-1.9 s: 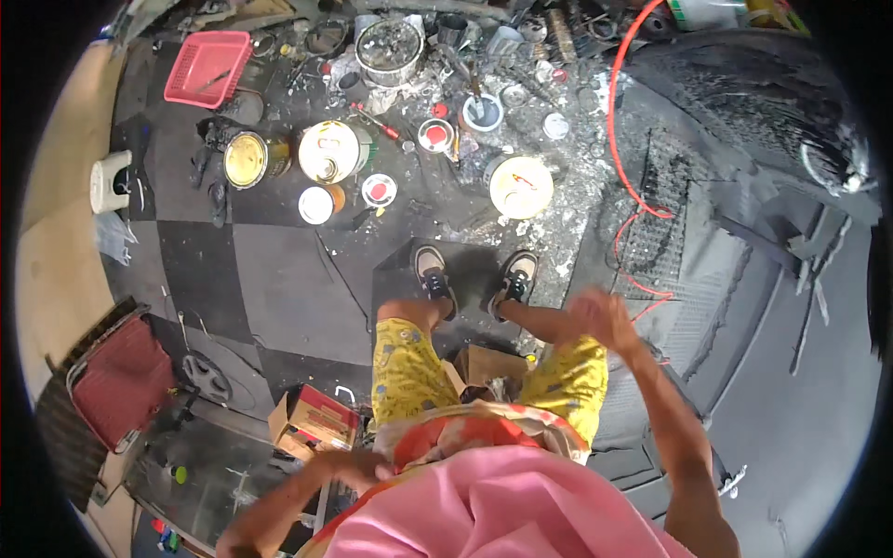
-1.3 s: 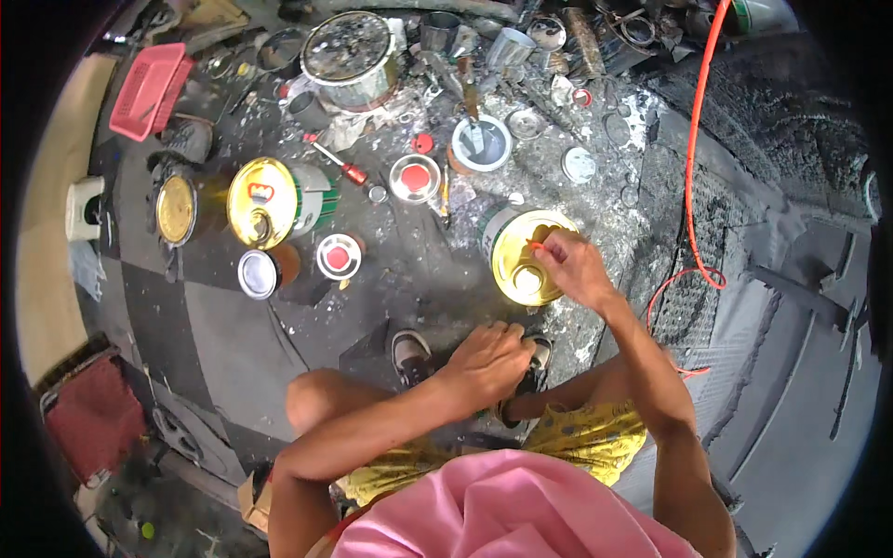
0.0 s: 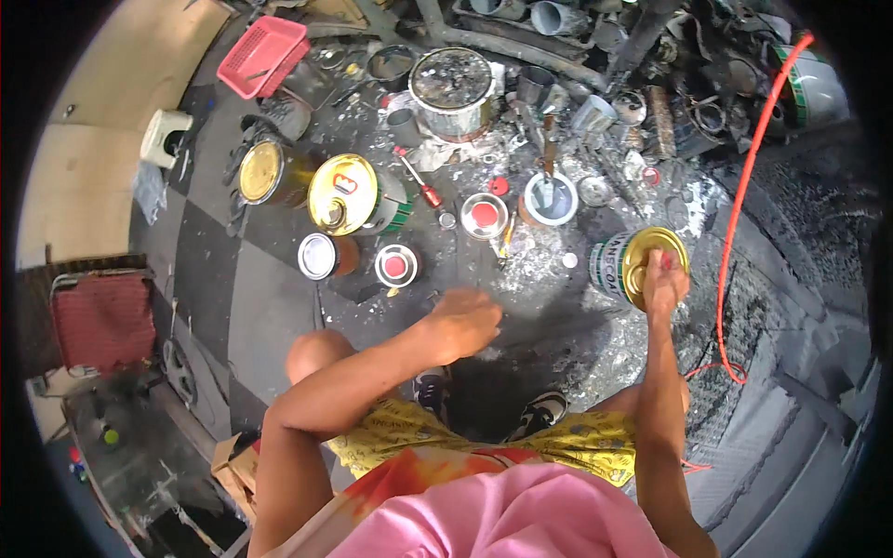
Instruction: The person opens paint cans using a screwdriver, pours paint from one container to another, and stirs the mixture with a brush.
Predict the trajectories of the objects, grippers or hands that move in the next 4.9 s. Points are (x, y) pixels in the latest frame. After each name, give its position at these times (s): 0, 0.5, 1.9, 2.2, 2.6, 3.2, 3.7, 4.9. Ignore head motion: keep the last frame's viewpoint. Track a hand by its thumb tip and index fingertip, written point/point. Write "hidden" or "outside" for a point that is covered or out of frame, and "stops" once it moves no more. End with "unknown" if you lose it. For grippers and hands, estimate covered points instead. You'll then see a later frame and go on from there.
large green and white can with gold lid: (639, 266) (606, 255) (645, 260) (631, 261) (629, 252) (613, 252) (620, 257) (615, 259)
small orange can with silver lid: (326, 257) (275, 264) (550, 315) (543, 320) stops
large green and white can with stained gold lid: (357, 195) (357, 195) (357, 195) (357, 195) (357, 195) (341, 205) (345, 191) (335, 195)
left hand: (493, 331)/(488, 314) (334, 280)/(320, 258) (525, 326)/(563, 298) (524, 335)/(559, 300) (521, 335)/(551, 289) (358, 210)/(329, 164) (371, 199)/(329, 156) (503, 405)/(509, 366)
right hand: (656, 245)/(661, 255) (651, 241)/(653, 256) (650, 232)/(651, 244) (617, 237)/(626, 249) (617, 218)/(623, 228) (623, 223)/(630, 235) (631, 225)/(639, 239) (633, 226)/(640, 234)

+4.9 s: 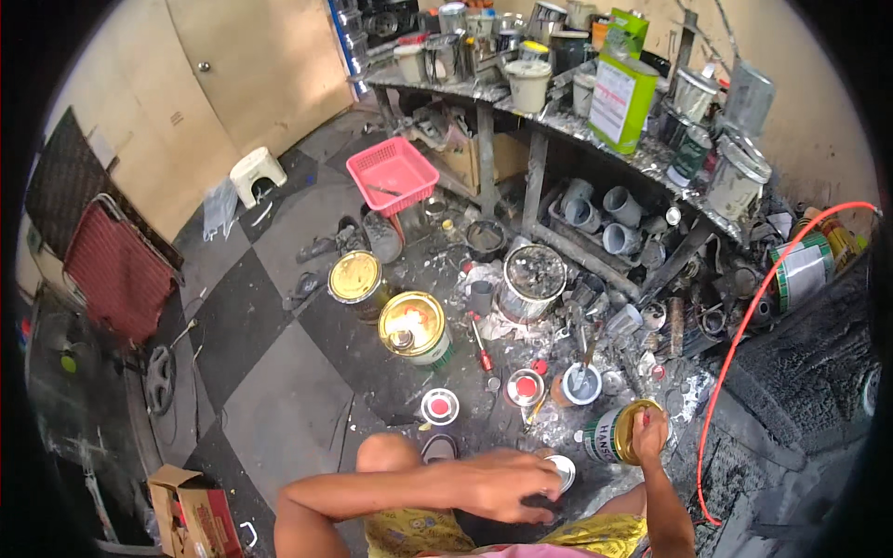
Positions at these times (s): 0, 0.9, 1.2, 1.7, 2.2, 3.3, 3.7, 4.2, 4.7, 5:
left hand: (548, 511)/(554, 486) (465, 505)/(460, 501) (409, 521)/(407, 510) (426, 513)/(421, 507) (426, 512)/(417, 508) (422, 351)/(416, 362) (485, 124)/(478, 139) (515, 72)/(516, 90) (567, 97)/(557, 105) (561, 102)/(552, 102)
right hand: (640, 410)/(644, 416) (538, 479)/(539, 485) (478, 540)/(484, 543) (532, 508)/(535, 522) (487, 515)/(484, 524) (541, 82)/(556, 82) (578, 87)/(590, 88) (590, 94)/(599, 95) stops

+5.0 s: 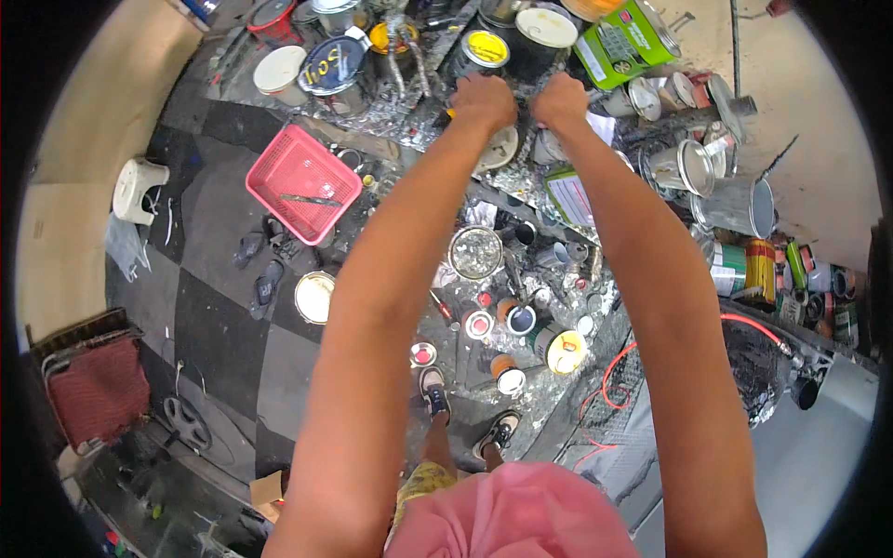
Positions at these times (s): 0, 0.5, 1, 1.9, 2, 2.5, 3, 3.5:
thin paint-stained metal tool: hidden hidden hidden (521, 404) (528, 394) (518, 377) (523, 364) (516, 327)
left hand: (505, 106)/(490, 90) (436, 133)/(451, 122) (406, 423)/(420, 418) (520, 411)/(519, 410) (525, 398)/(519, 400) (521, 387)/(524, 380) (526, 377)/(526, 370) (517, 341)/(514, 333)
right hand: (542, 95)/(547, 89) (533, 93)/(541, 90) (516, 144)/(519, 140) (545, 383)/(531, 391) (544, 381)/(537, 389) (529, 381)/(525, 382) (519, 374)/(508, 377) (511, 361)/(500, 359)

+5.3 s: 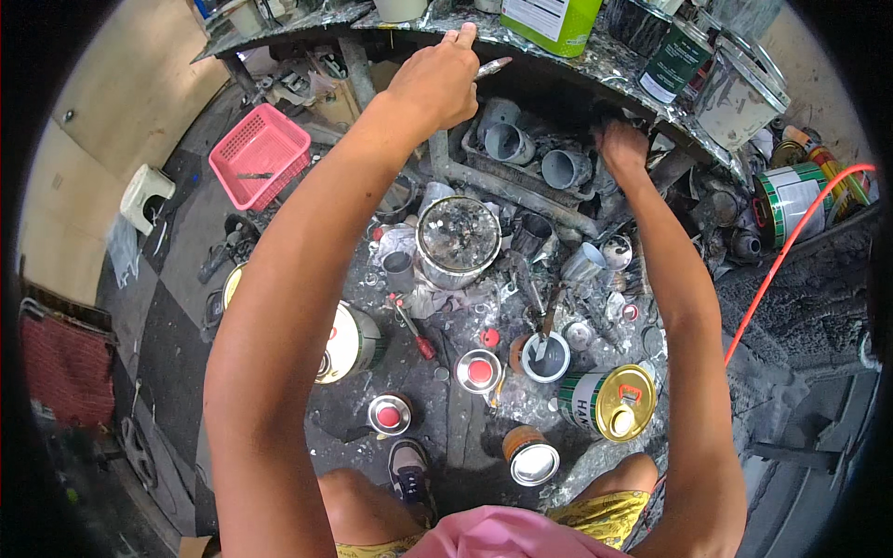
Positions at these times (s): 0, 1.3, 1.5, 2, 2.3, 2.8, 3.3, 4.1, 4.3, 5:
thin paint-stained metal tool: (491, 67) (506, 58) (500, 58) (495, 57) (499, 58) (467, 47) (590, 356) (589, 362) (583, 348) (558, 350)
metal spray gun: hidden hidden hidden (539, 106) (570, 123) (611, 416) (659, 406) (615, 433) (619, 435) (629, 403)
left hand: (469, 78)/(467, 29) (465, 67)/(464, 24) (463, 68)/(464, 27) (463, 66)/(460, 21) (467, 69)/(463, 20) (460, 65)/(449, 53) (588, 370)/(578, 376) (588, 372)/(581, 375) (585, 362)/(578, 366) (568, 359)/(565, 355)
right hand: (595, 128)/(610, 127) (540, 155)/(549, 146) (549, 144)/(550, 142) (545, 107)/(555, 106) (587, 138)/(586, 123) (587, 448)/(597, 422) (655, 401)/(668, 397) (599, 434)/(604, 433) (609, 444)/(622, 439) (622, 407)/(640, 400)

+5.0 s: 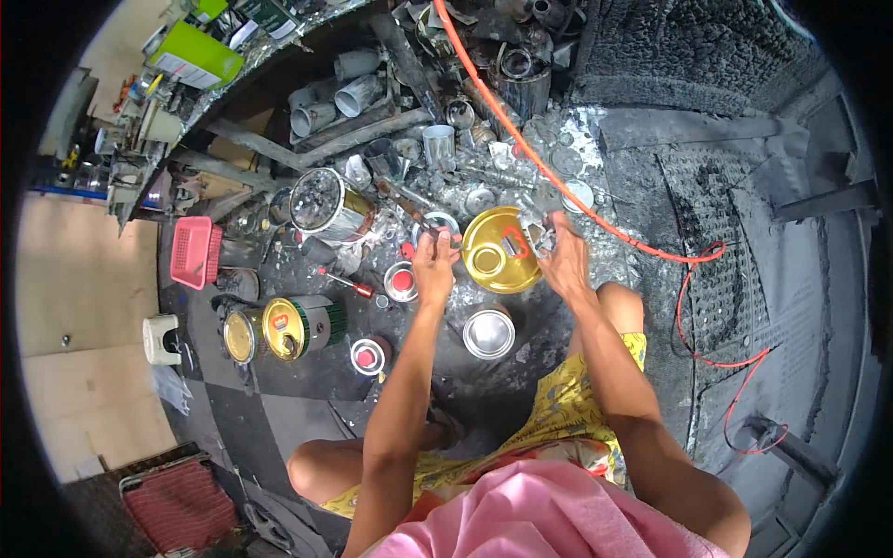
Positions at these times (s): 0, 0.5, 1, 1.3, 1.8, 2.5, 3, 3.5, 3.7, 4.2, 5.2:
thin paint-stained metal tool: (431, 227) (467, 278) (462, 242) (459, 220) (454, 183) (445, 255) (461, 188) (465, 188) (438, 223) (447, 191) (461, 183)
metal spray gun: (539, 230) (534, 224) (539, 234) (539, 233) (568, 237) (519, 195) (562, 208) (569, 243) (558, 226) (553, 249) (557, 251)
left hand: (442, 229)/(447, 227) (456, 259)/(461, 260) (468, 218)/(472, 226) (453, 190)/(456, 189) (467, 193)/(467, 188) (464, 263)/(468, 257) (466, 195)/(467, 187) (474, 192)/(479, 195) (451, 227)/(456, 223) (460, 200)/(459, 192) (468, 189)/(475, 187)
right hand: (535, 238)/(548, 221) (532, 234)/(538, 213) (538, 245)/(549, 220) (542, 246)/(550, 224) (556, 241)/(571, 227) (519, 209)/(522, 186) (561, 232)/(561, 204) (551, 252)/(566, 247) (546, 236)/(559, 227) (556, 256)/(561, 236) (555, 268)/(563, 252)

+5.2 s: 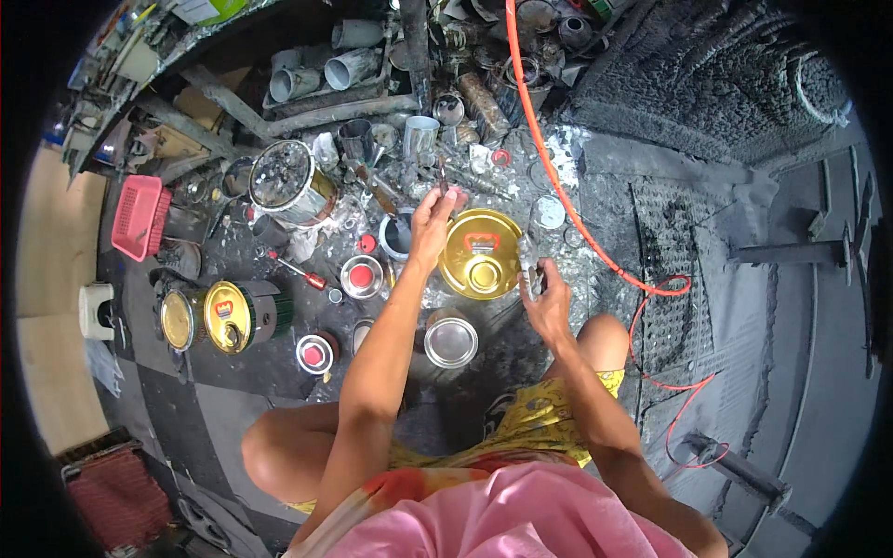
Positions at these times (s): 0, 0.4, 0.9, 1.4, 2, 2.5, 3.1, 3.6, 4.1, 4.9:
thin paint-stained metal tool: (444, 180) (459, 187) (457, 183) (430, 172) (465, 185) (472, 187) (487, 191) (490, 200) (494, 191) (493, 198)
metal spray gun: (530, 265) (543, 268) (543, 270) (534, 267) (529, 269) (537, 268) (546, 193) (508, 192) (526, 164) (555, 220)
left hand: (451, 188)/(457, 187) (467, 193)/(466, 185) (465, 200)/(456, 193) (450, 177)/(446, 167) (471, 202)/(467, 195) (475, 202)/(472, 191) (490, 203)/(487, 189) (492, 205)/(492, 189) (492, 205)/(489, 193) (498, 204)/(491, 199)
right hand: (526, 282)/(536, 267) (536, 277)/(546, 262) (537, 280)/(546, 263) (530, 275)/(540, 261) (525, 278)/(534, 261) (531, 278)/(538, 256) (563, 221)/(557, 177) (548, 220)/(539, 193) (553, 208)/(542, 179) (562, 246)/(569, 202)

